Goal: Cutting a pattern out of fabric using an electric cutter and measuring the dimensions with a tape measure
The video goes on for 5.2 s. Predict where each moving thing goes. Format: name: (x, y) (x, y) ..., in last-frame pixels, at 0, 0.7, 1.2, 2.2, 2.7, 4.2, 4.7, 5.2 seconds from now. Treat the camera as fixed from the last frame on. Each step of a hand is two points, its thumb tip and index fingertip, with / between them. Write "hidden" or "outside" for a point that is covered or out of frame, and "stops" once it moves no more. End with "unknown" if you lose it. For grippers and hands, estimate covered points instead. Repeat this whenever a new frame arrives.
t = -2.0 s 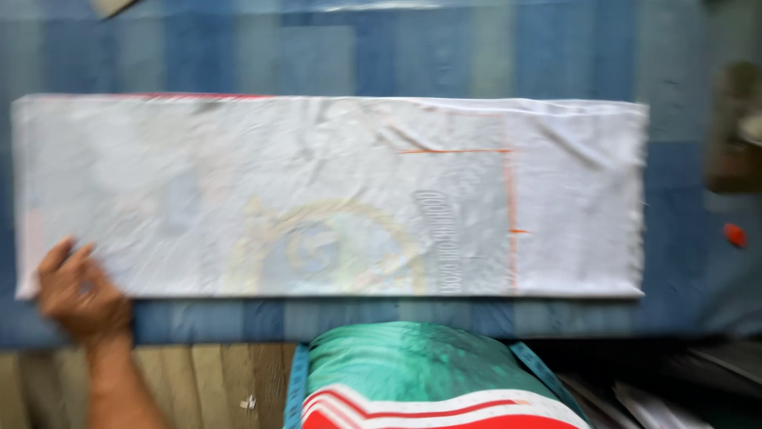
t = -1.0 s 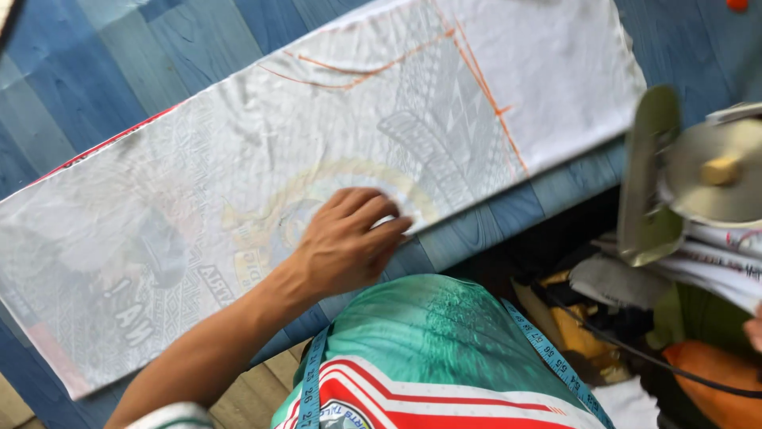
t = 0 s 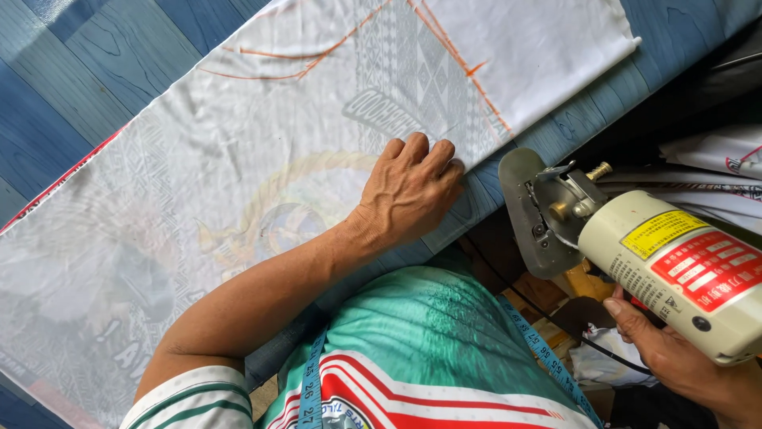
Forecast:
electric rotary fabric cutter: (649, 250) (650, 251) (640, 231) (641, 225) (636, 225) (631, 218) (627, 214) (615, 219)
left hand: (457, 173)/(444, 177) (455, 172)/(444, 178) (448, 173)/(438, 174) (433, 175)/(439, 165) (432, 173)/(440, 162) (431, 174)/(437, 164) stops
right hand: (608, 318)/(606, 287) (609, 316)/(633, 288) (602, 293)/(613, 255) (607, 275)/(633, 266) (608, 279)/(623, 268) (593, 271)/(614, 254) (584, 265)/(620, 271) (575, 264)/(614, 277)

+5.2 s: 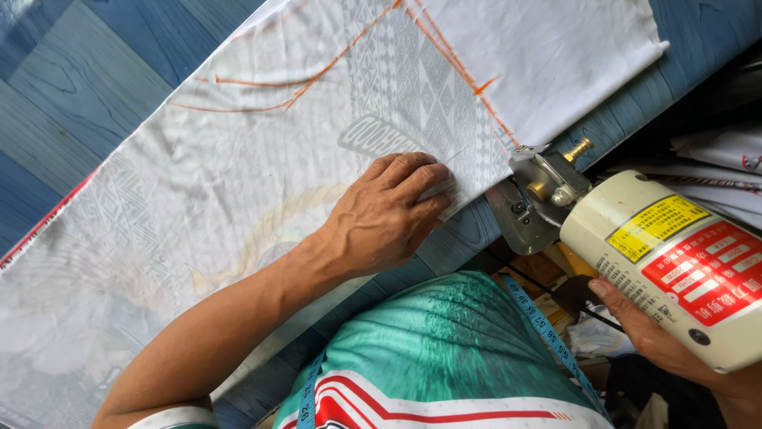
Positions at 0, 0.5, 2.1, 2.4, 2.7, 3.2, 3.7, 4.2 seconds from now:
electric rotary fabric cutter: (637, 238) (621, 237) (619, 215) (612, 204) (613, 202) (615, 188) (614, 176) (614, 164)
folded white printed fabric: (274, 197) (272, 197) (269, 186) stops
left hand: (444, 213)/(450, 200) (405, 185)/(404, 106) (402, 183)/(402, 102) (402, 182)/(404, 102) (399, 181)/(401, 102) (401, 181)/(404, 101) (398, 183)/(404, 101) (396, 185)/(403, 101)
right hand: (594, 284)/(635, 299) (594, 298)/(589, 270) (571, 282)/(580, 246) (560, 281)/(567, 244) (558, 291)/(562, 250) (534, 250)/(540, 245) (526, 242)/(536, 239) (528, 236)/(542, 210)

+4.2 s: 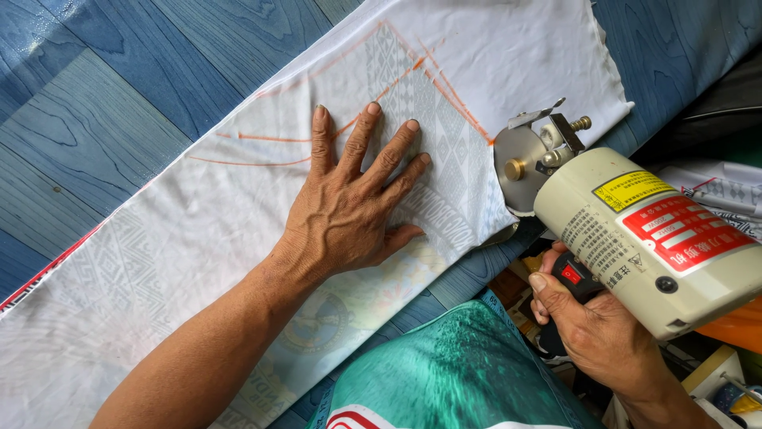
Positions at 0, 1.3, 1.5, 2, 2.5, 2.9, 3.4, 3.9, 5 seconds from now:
electric rotary fabric cutter: (610, 212) (621, 203) (623, 201) (626, 195) (631, 200) (629, 202) (626, 196) (617, 181) (583, 118)
folded white printed fabric: (292, 236) (284, 245) (282, 247) (280, 249) (284, 244) (285, 244) (287, 242) (280, 243) (276, 243)
right hand: (537, 275)/(548, 251) (578, 269)/(579, 241) (585, 260)/(594, 241) (588, 253)/(606, 230) (594, 261)/(605, 220) (593, 258)/(608, 218) (590, 259)/(597, 219) (584, 246)/(586, 227) (557, 196)/(559, 170)

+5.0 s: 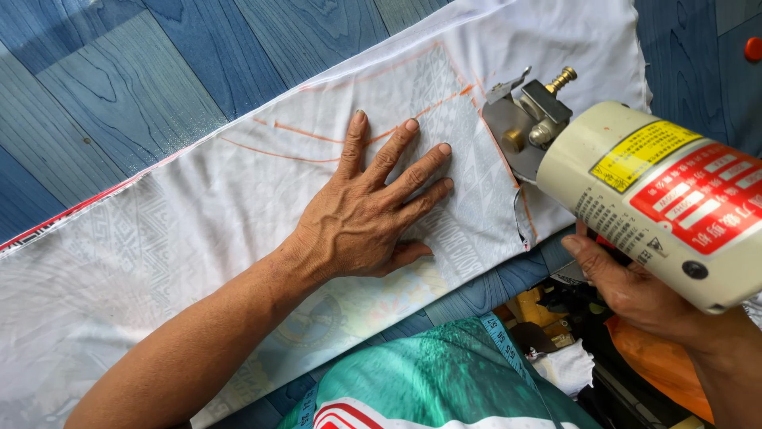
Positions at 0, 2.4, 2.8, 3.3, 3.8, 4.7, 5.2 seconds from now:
electric rotary fabric cutter: (617, 173) hidden outside outside hidden hidden hidden
folded white printed fabric: (292, 232) (261, 282) (269, 272) (258, 281) (277, 279) (267, 325) (248, 315)
left hand: (428, 254)/(449, 183) (458, 139)/(436, 150) (455, 139)/(439, 152) (444, 143)/(433, 150) (494, 137)/(494, 118) (450, 181)/(440, 155) (305, 168)/(289, 137)

